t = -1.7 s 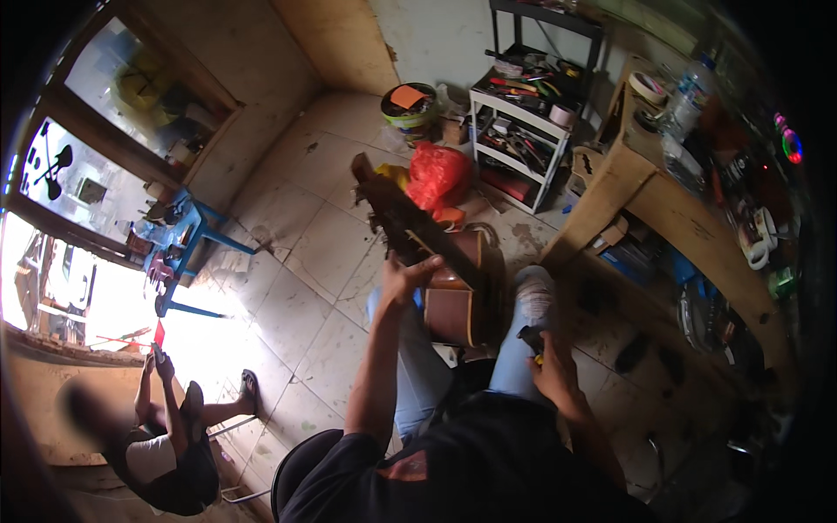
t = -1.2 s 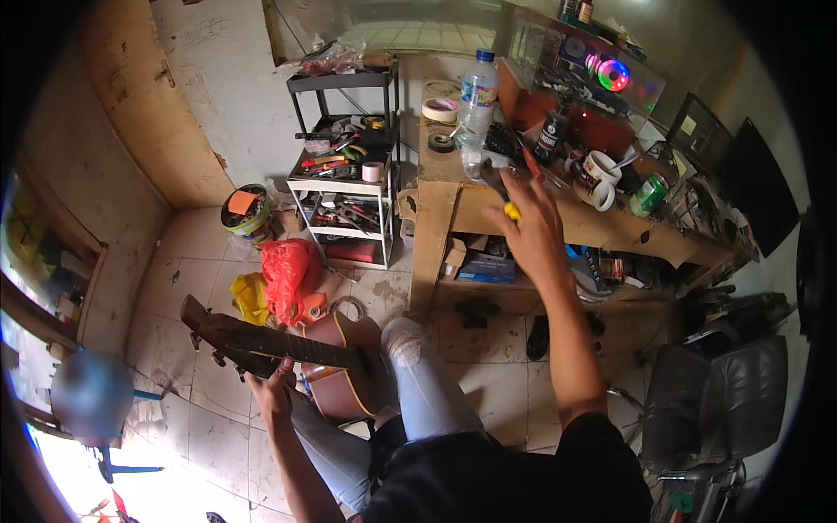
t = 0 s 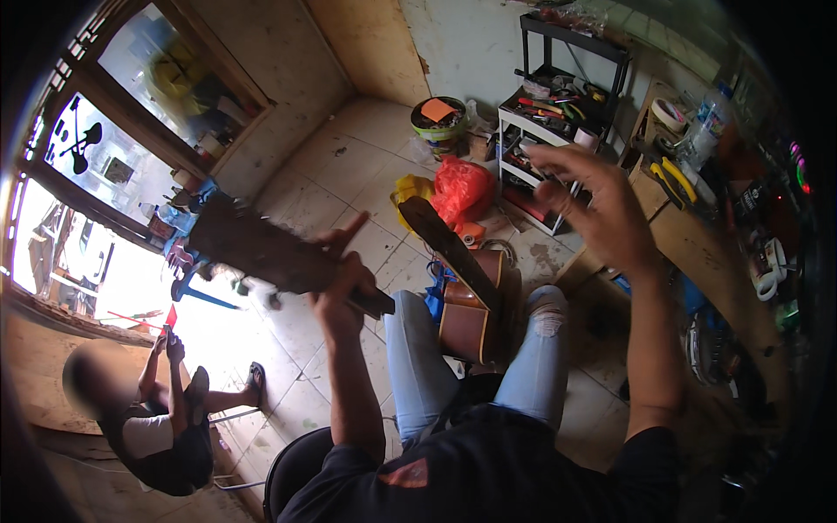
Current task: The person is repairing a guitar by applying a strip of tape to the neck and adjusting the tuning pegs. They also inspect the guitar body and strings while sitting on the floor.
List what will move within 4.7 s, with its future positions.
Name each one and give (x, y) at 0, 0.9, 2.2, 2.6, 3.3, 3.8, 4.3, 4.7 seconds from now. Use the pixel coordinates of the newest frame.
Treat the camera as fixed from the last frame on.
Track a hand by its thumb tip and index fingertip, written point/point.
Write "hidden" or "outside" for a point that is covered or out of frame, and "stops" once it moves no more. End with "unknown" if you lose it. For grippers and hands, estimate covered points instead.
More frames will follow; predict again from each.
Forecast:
guitar headstock with tuning pegs: (259, 252) (261, 227) (235, 360) (217, 370) (174, 199) (206, 180) (308, 104) (425, 50)
brown acoustic guitar body with neck: (472, 298) (454, 323) (394, 350) (387, 352) (380, 356) (380, 356) (397, 347) (425, 325)
left hand: (355, 266)/(336, 231) (364, 241)/(347, 244) (258, 342)/(270, 342) (236, 350)/(251, 349) (211, 225)/(249, 215) (234, 254)/(244, 231) (296, 289)/(336, 244) (380, 240)/(421, 207)
right hand: (540, 189)/(535, 149) (382, 244)/(379, 239) (300, 292)/(302, 293) (297, 298)/(299, 297) (269, 278)/(267, 279) (281, 244)/(268, 236) (382, 156)/(326, 166) (481, 139)/(424, 123)

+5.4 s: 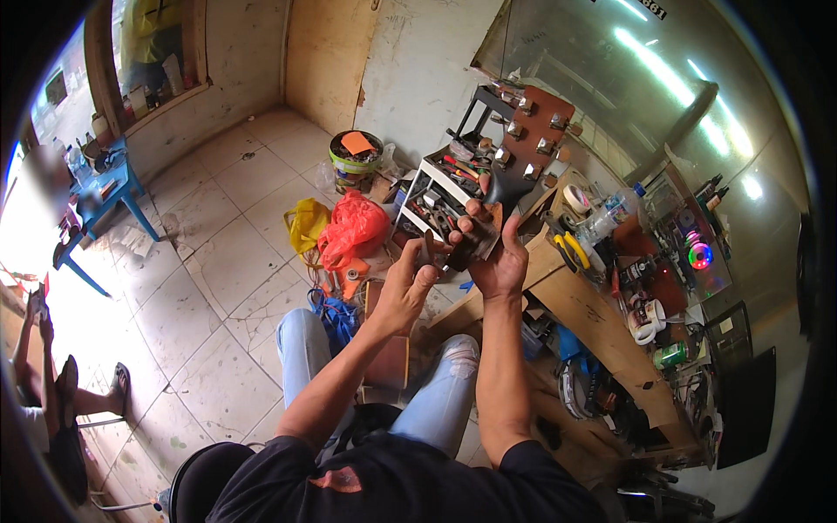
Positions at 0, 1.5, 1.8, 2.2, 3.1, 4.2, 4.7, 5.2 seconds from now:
guitar headstock with tuning pegs: (530, 141) (507, 136) (454, 117) (426, 104) (488, 135) (506, 139) (512, 137) (491, 129)
brown acoustic guitar body with neck: (394, 332) (397, 333) (408, 335) (412, 328) (396, 348) (397, 339) (400, 335) (400, 331)
left hand: (433, 269)/(436, 244) (432, 267)/(426, 238) (396, 256)/(398, 222) (381, 249)/(381, 221) (458, 259)/(448, 233) (483, 265)/(472, 232) (476, 254)/(482, 239) (463, 240)/(477, 226)
right hand: (525, 216)/(485, 181) (484, 232)/(467, 193) (442, 225)/(433, 187) (417, 220)/(420, 177) (471, 228)/(474, 195) (493, 239)/(485, 196) (496, 233)/(483, 194) (484, 223)/(470, 187)

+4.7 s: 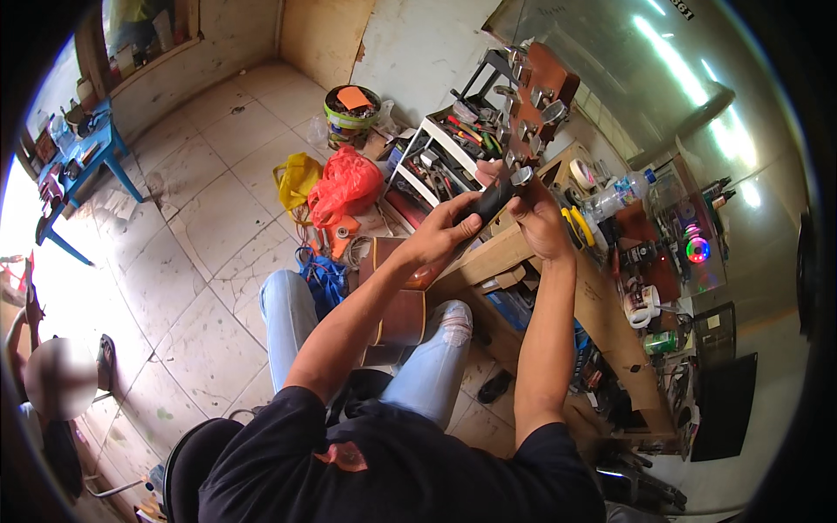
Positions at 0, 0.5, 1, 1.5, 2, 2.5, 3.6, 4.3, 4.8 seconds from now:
guitar headstock with tuning pegs: (538, 105) (516, 93) (459, 78) (442, 70) (419, 61) (434, 67) (542, 118) stops
left hand: (486, 221)/(490, 205) (474, 204)/(486, 191) (455, 191)/(461, 177) (437, 192)/(442, 193) (403, 178)/(419, 184) (412, 183)/(430, 181) (488, 238)/(487, 211) (491, 238)/(490, 216) (494, 233)/(486, 214)
right hand: (513, 201)/(498, 158) (501, 189)/(485, 150) (476, 174)/(476, 145) (446, 168)/(454, 140) (427, 167)/(426, 125) (439, 177)/(436, 130) (532, 193)/(507, 155) (535, 185)/(512, 160) (518, 208)/(501, 177)

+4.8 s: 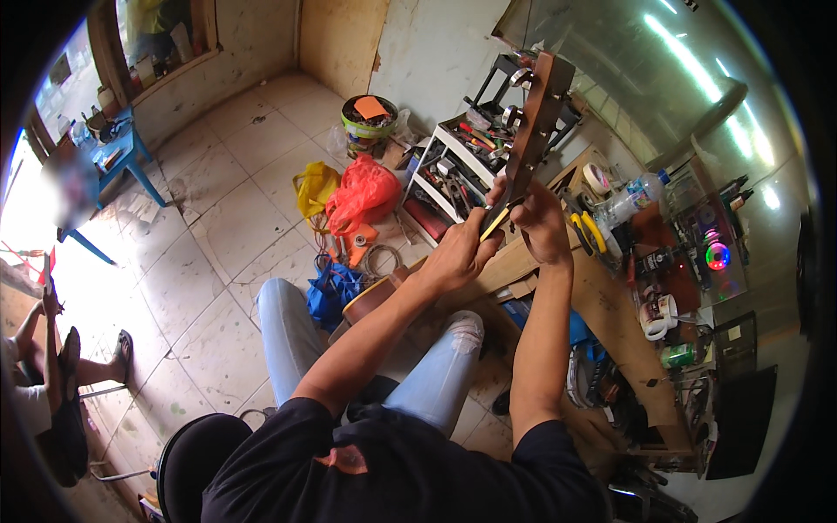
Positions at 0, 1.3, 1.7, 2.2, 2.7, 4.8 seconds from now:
guitar headstock with tuning pegs: (539, 115) (518, 99) (480, 77) (458, 66) (440, 63) (416, 57)
brown acoustic guitar body with neck: (388, 303) (398, 295) (408, 292) (402, 297) stops
left hand: (497, 239)/(490, 220) (489, 215)/(486, 182) (441, 181)/(463, 179) (446, 195)/(440, 177) (425, 186)/(416, 164) (421, 180)/(406, 171)
right hand: (516, 211)/(501, 180) (500, 185)/(491, 171) (469, 157)/(465, 148) (452, 144)/(447, 134) (437, 137)/(433, 127) (418, 129)/(412, 122)

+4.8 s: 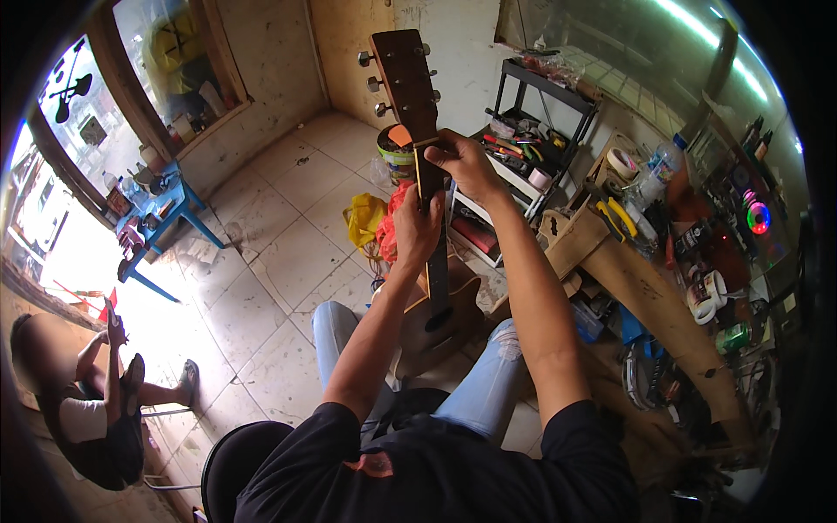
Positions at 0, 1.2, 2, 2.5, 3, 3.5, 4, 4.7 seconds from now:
guitar headstock with tuning pegs: (407, 85) (405, 85) (395, 85) (384, 89) (377, 91) (393, 91) (386, 93) (375, 91)
left hand: (441, 196)/(428, 190) (406, 152)/(437, 166) (401, 153)/(438, 178) (393, 152)/(436, 168) (382, 146)/(428, 169) (396, 147)/(440, 181) (390, 146)/(433, 175) (379, 145)/(424, 172)
right hand: (424, 149)/(420, 145) (424, 159)/(424, 152) (430, 201)/(419, 188) (426, 203)/(415, 200) (424, 205)/(416, 202) (437, 198)/(424, 205) (430, 195)/(421, 208) (426, 207)/(416, 211)

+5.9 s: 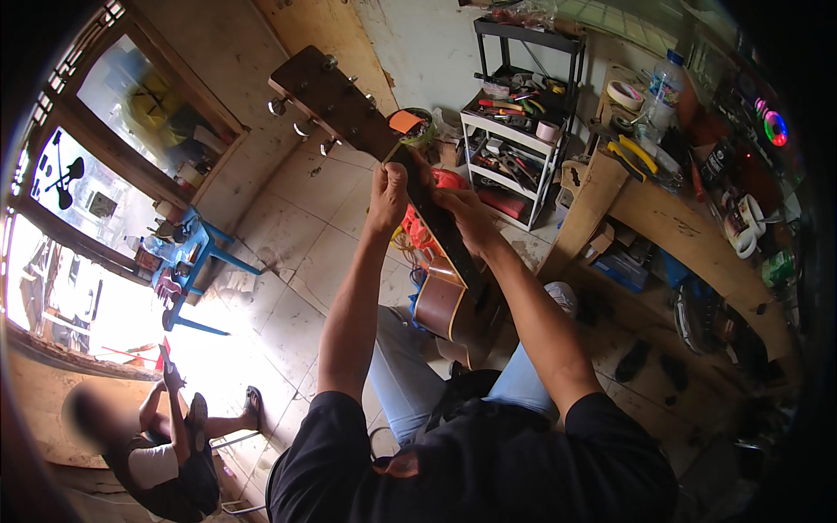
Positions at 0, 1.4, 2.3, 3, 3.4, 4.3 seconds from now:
guitar headstock with tuning pegs: (332, 103) (357, 78) (346, 84) (350, 81) (341, 87) (306, 106)
brown acoustic guitar body with neck: (463, 298) (470, 280) (469, 287) (469, 289) (467, 293) (461, 289)
left hand: (384, 164)/(420, 163) (432, 130)/(435, 140) (411, 134)/(425, 148) (422, 142)/(426, 143) (415, 148)/(416, 145) (374, 149)/(375, 148)
right hand: (435, 196)/(421, 201) (440, 197)/(445, 171) (434, 178)/(425, 179) (427, 171)/(416, 156) (420, 174)/(408, 170) (475, 235)/(465, 241)

